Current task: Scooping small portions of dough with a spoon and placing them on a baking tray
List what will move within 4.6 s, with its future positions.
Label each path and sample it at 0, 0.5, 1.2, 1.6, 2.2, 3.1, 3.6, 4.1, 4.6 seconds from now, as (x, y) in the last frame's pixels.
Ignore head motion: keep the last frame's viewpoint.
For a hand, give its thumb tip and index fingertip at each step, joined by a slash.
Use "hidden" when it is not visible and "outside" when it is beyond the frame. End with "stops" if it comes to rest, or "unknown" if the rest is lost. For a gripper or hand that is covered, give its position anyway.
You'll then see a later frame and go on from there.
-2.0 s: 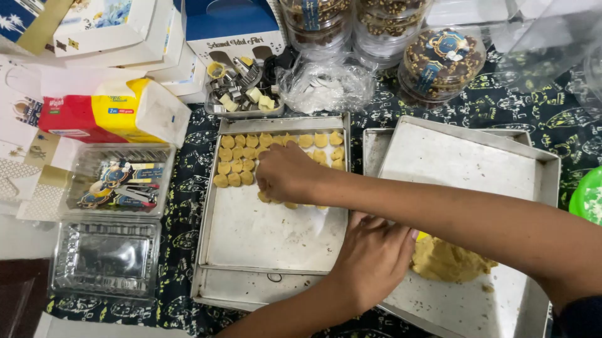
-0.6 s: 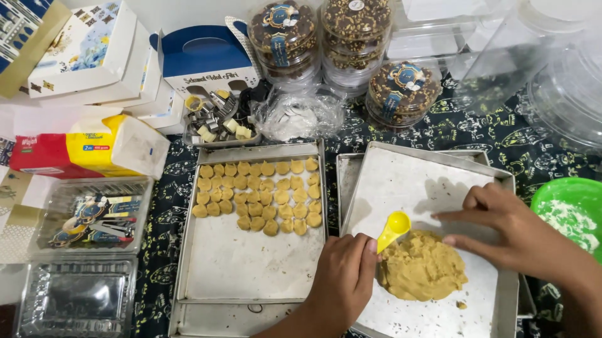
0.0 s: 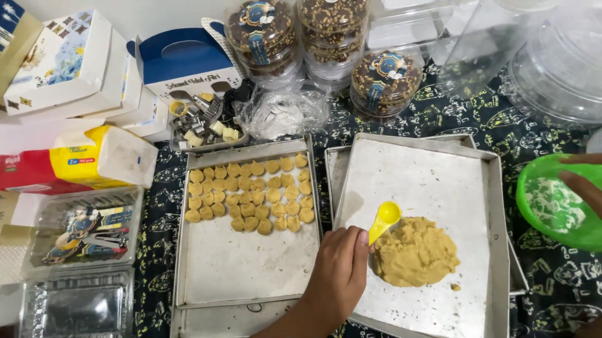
small round dough piece: hidden hidden hidden hidden hidden hidden hidden (398, 242) (420, 213)
right hand: (560, 173)/(559, 163) (535, 209)/(535, 182) (531, 201)/(533, 191) (488, 187)/(487, 169) (401, 226)/(400, 213) (415, 229)/(413, 201) (381, 265)/(376, 242) (400, 256)/(391, 237) (420, 234)/(411, 206)

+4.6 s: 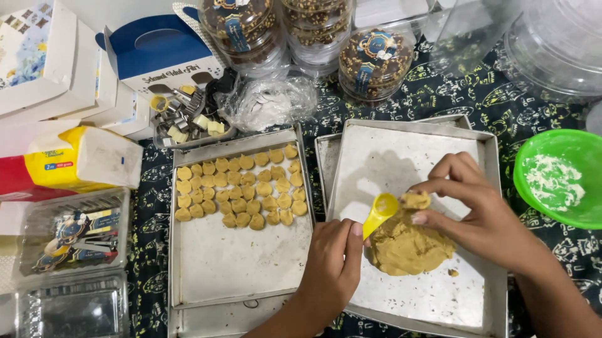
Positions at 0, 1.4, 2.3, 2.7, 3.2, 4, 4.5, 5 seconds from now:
yellow plastic measuring spoon: (380, 212) (373, 224) (382, 226) (376, 221) (374, 218) (375, 223) stops
small round dough piece: (415, 200) (383, 208) (390, 210) (385, 205) (382, 205) (386, 214) (388, 211) (389, 205)
right hand: (415, 222)/(405, 194) (404, 218)/(391, 202) (395, 220)/(399, 202) (404, 226)/(403, 199) (389, 230)/(393, 192) (390, 228)/(375, 197) (392, 227)/(385, 205) (398, 224)/(379, 216)

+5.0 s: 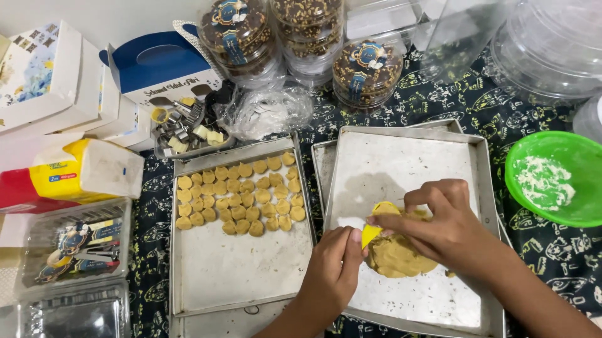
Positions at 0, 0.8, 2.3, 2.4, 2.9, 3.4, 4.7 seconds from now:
right hand: (395, 228)/(376, 220) (388, 227)/(377, 212) (407, 236)/(389, 219) (408, 235)/(388, 219) (400, 226)/(402, 212) (404, 221)/(390, 213) (395, 225)/(391, 200)

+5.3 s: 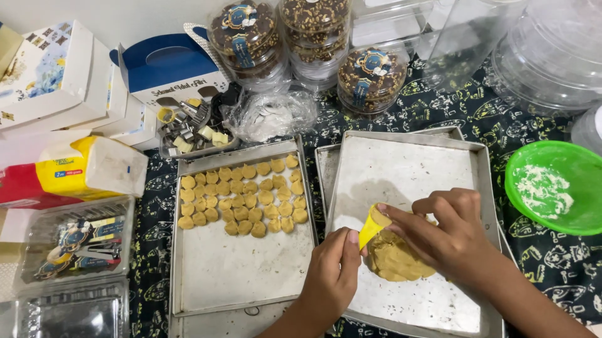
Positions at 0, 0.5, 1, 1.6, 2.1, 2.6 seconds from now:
yellow plastic measuring spoon: (372, 226) (371, 224) (374, 228) (387, 229) (389, 233) (380, 241)
small round dough piece: (381, 216) (380, 214) (389, 220) (390, 203) (234, 222) (204, 229)
left hand: (354, 235)/(364, 256) (357, 236)/(364, 254) (361, 239)/(361, 261) (368, 242)/(372, 255) stops
right hand: (394, 228)/(385, 207) (381, 247)/(380, 204) (386, 234)/(379, 225) (415, 192)/(390, 212) (240, 221)/(242, 219) (212, 222)/(221, 226)

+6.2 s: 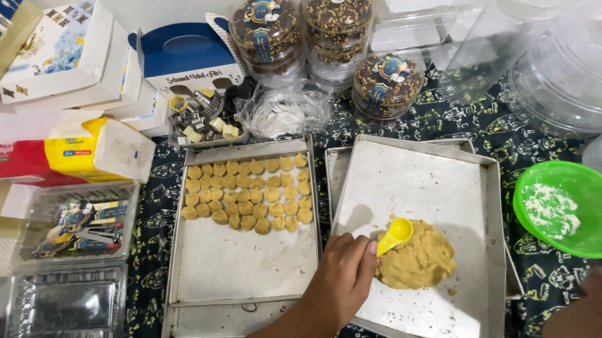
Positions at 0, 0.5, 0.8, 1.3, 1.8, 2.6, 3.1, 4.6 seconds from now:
left hand: (375, 249)/(380, 257) (368, 248)/(366, 269) (370, 248)/(364, 271) (371, 251)/(367, 274) (374, 252)/(367, 273) (377, 253)/(374, 272) (374, 252)/(368, 273) (362, 248)/(364, 270)

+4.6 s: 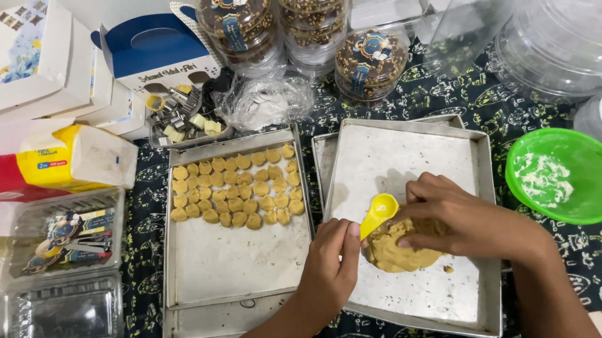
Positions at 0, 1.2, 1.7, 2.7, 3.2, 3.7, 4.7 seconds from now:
yellow plastic measuring spoon: (378, 213) (382, 220) (377, 226) (375, 218) (376, 215) (378, 217) (380, 221)
small round dough piece: (399, 228) (419, 213) (390, 215) (382, 208) (382, 208) (383, 210) (389, 208)
right hand: (401, 248)/(386, 228) (416, 230)/(409, 217) (400, 222)/(384, 210) (407, 215)/(394, 193) (408, 222)/(396, 210) (409, 222)/(403, 220) (397, 217)/(393, 200)

